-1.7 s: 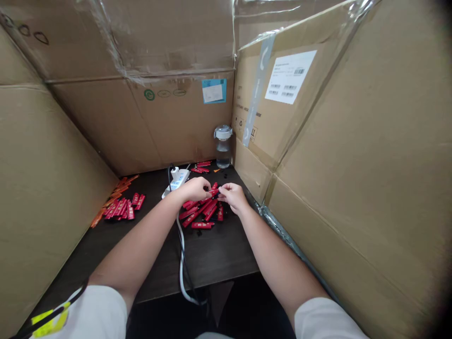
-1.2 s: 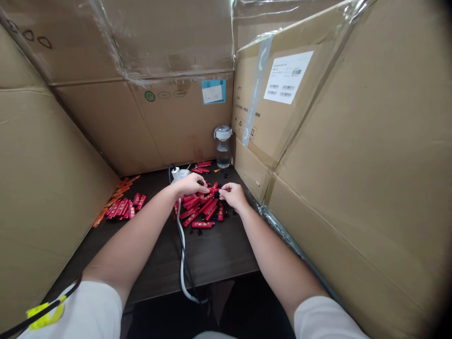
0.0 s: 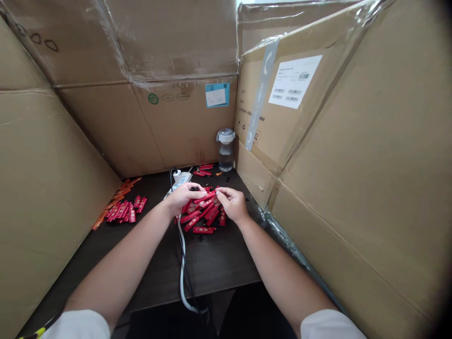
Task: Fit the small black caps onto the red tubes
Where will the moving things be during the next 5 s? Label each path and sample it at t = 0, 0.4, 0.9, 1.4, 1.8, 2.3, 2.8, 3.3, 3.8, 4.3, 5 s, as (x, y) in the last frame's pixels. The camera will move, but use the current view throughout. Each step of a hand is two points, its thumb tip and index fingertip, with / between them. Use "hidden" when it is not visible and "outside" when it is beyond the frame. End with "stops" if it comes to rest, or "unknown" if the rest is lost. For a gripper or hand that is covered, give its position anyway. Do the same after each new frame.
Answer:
left hand: (207, 195)/(205, 195) (212, 196)/(208, 197) (215, 196)/(211, 197) (215, 196)/(211, 196) (210, 200)/(207, 188) (211, 206)/(212, 196) (207, 207)/(209, 199) (212, 208)/(215, 202) (214, 211)/(221, 212) (215, 209)/(218, 202) (213, 206)/(213, 199)
right hand: (217, 192)/(215, 191) (221, 193)/(219, 196) (218, 193)/(217, 193) (222, 196)/(219, 194) (214, 196)/(212, 195) (208, 201)/(205, 199) (208, 202)/(205, 204) (215, 204)/(214, 210) (217, 202)/(217, 213) (217, 201)/(216, 210) (219, 196)/(217, 201)

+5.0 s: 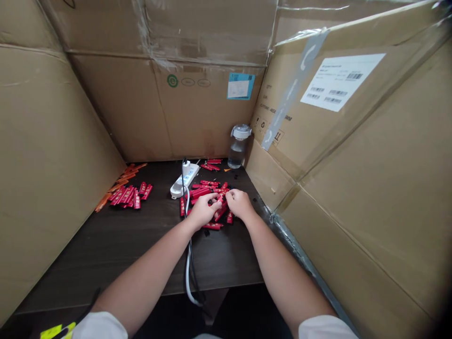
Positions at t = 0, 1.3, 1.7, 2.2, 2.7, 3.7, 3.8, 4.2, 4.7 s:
red tube: hidden hidden hidden hidden hidden (205, 224) (206, 225) (213, 209) (218, 204)
left hand: (222, 202)/(222, 195) (220, 201)/(218, 198) (217, 202)/(220, 197) (217, 201)/(223, 198) (216, 196)/(216, 189) (213, 203)/(212, 190) (212, 199)/(212, 190) (212, 192)/(214, 191) (219, 200)/(219, 196)
right hand: (228, 193)/(226, 197) (218, 200)/(222, 202) (217, 203)/(218, 204) (224, 196)/(227, 199) (230, 190)/(231, 192) (207, 217)/(207, 207) (207, 216)/(208, 208) (214, 201)/(214, 198) unknown

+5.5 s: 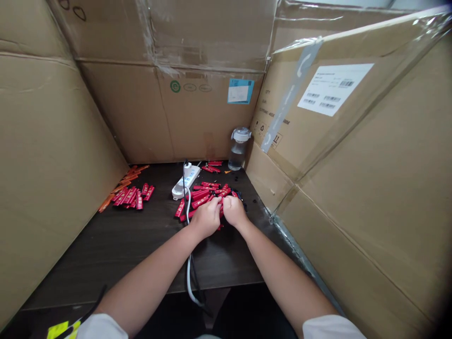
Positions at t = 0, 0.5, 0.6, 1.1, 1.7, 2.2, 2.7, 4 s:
red tube: (221, 207) (222, 204) (221, 204) (215, 205) (217, 203) (213, 204) (215, 205) (218, 198)
right hand: (226, 198)/(225, 207) (229, 194)/(226, 203) (228, 194)/(226, 202) (223, 196)/(221, 202) (223, 194)/(227, 204) (221, 196)/(218, 196) (222, 199)/(221, 200) (224, 195)/(222, 195)

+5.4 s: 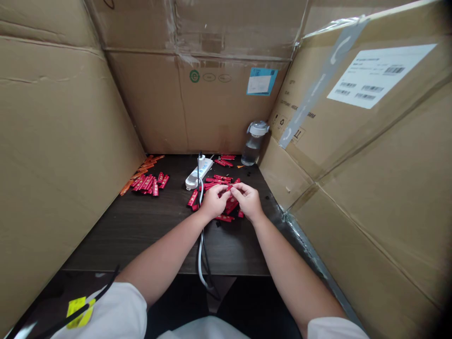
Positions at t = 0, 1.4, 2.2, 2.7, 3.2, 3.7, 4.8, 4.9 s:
bunch of red tubes: (145, 185) (145, 185) (145, 185) (144, 184) (146, 181) hidden (144, 181) (152, 178)
left hand: (230, 192)/(232, 190) (235, 194)/(241, 191) (229, 190)/(228, 185) (165, 178)/(144, 176) (169, 182)/(153, 173) unknown
right hand: (231, 188)/(231, 190) (239, 189)/(241, 191) (243, 185)/(243, 187) (243, 184)/(242, 187) (243, 185)/(242, 188) (241, 187)/(241, 189) (242, 185)/(242, 187) (242, 184)/(242, 184)

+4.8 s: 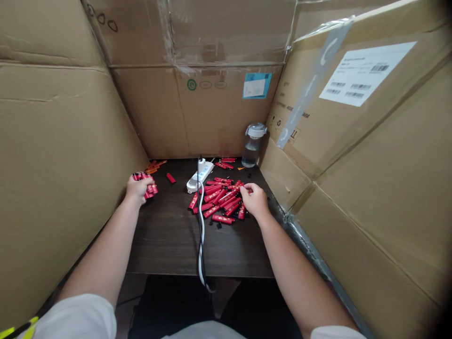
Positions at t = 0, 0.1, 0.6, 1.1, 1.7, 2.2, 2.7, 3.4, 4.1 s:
bunch of red tubes: (146, 185) (153, 182) (222, 195) (220, 198) (217, 201) (218, 202) (223, 205) (216, 201) (219, 202)
left hand: (155, 180)/(147, 175) (162, 179)/(156, 170) (231, 198)/(224, 182) (228, 202)/(221, 184) (226, 207)/(227, 188) (227, 214)/(226, 190) (231, 221)/(232, 196) (224, 208)/(227, 190) (227, 222)/(228, 196)
right hand: (241, 187)/(242, 188) (241, 186)/(241, 186) (230, 193)/(227, 195) (226, 195)/(226, 195) (230, 190)/(230, 193) (235, 192)/(235, 201) (234, 194)/(237, 203) (238, 192)/(240, 202) (229, 193)/(230, 195)

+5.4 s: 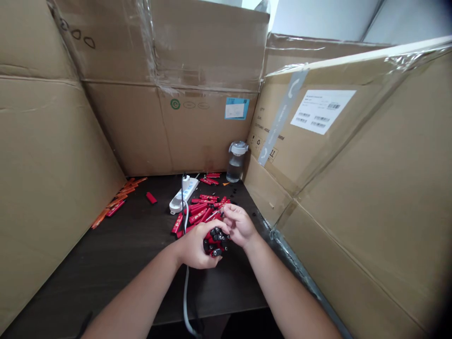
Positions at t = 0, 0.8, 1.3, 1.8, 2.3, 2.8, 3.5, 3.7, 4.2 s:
bunch of red tubes: (215, 242) (224, 208) (208, 217) (204, 218) (207, 224) (209, 222) (215, 228) (215, 226) (209, 220)
left hand: (218, 258)/(228, 235) (219, 221)/(226, 207) (219, 220)/(211, 201) (217, 220)/(207, 201) (220, 229)/(213, 207) (222, 237)/(217, 212) (225, 248)/(225, 221) (224, 244)/(225, 218) (222, 236)/(218, 211)
right hand: (224, 208)/(228, 212) (229, 202)/(231, 205) (216, 214)/(217, 212) (228, 204)/(224, 208) (223, 206)/(224, 210) (219, 208)/(218, 212) (223, 213)/(226, 223) stops

